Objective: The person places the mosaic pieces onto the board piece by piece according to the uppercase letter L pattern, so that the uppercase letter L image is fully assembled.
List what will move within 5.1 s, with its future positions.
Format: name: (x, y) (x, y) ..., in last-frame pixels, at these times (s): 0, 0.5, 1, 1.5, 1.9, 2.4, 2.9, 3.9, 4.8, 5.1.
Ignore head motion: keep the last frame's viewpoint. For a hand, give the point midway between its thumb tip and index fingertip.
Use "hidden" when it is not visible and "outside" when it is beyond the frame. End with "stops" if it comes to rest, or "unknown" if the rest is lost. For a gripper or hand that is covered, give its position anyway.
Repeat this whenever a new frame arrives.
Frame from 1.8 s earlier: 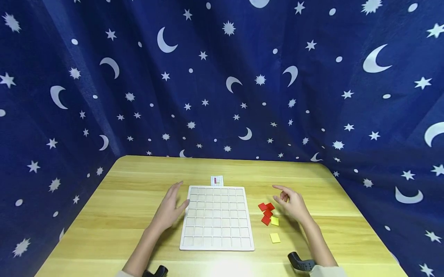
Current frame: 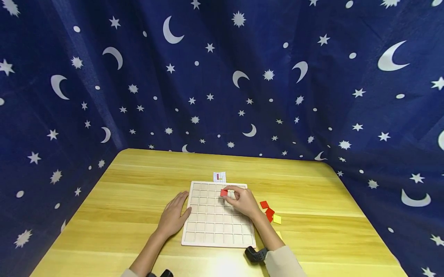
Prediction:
red square tile: (224, 193) (211, 193) stops
red square tile: (264, 205) (264, 205) (264, 205) (264, 205) (264, 201) (263, 197) (226, 201) (211, 201) stops
right hand: (228, 196) (215, 195) (234, 195) (270, 204) (270, 204) (268, 200) (231, 204) (222, 202) (278, 211) (279, 209)

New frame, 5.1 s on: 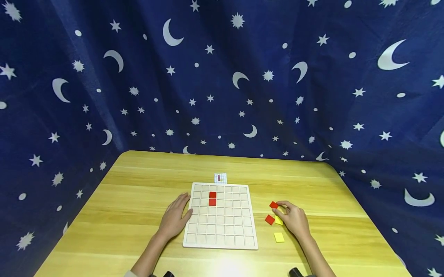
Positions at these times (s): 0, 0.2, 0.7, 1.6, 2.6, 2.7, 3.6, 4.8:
red square tile: (274, 205) (275, 205) (237, 214) (211, 210) stops
red square tile: (270, 220) (270, 220) (270, 220) (270, 220) (269, 220) (269, 219) (242, 219) (211, 218)
right hand: (281, 210) (281, 209) (243, 218) (216, 213) (272, 221) (275, 221) (248, 223) (216, 222)

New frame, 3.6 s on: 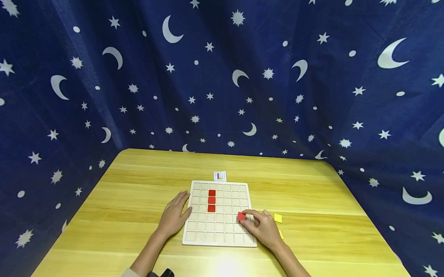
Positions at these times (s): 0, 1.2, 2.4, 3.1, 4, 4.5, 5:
red square tile: (241, 217) (210, 216) stops
yellow square tile: (278, 218) (278, 218) (277, 217) (239, 219) (219, 217) stops
right hand: (248, 221) (215, 220) (285, 222) (246, 224) (224, 220) (231, 217) (277, 226)

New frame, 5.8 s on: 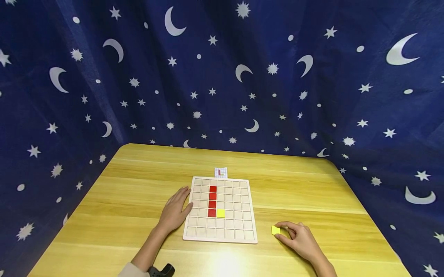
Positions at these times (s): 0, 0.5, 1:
yellow square tile: (275, 230) (259, 215) (233, 214)
right hand: (281, 234) (266, 220) (238, 217)

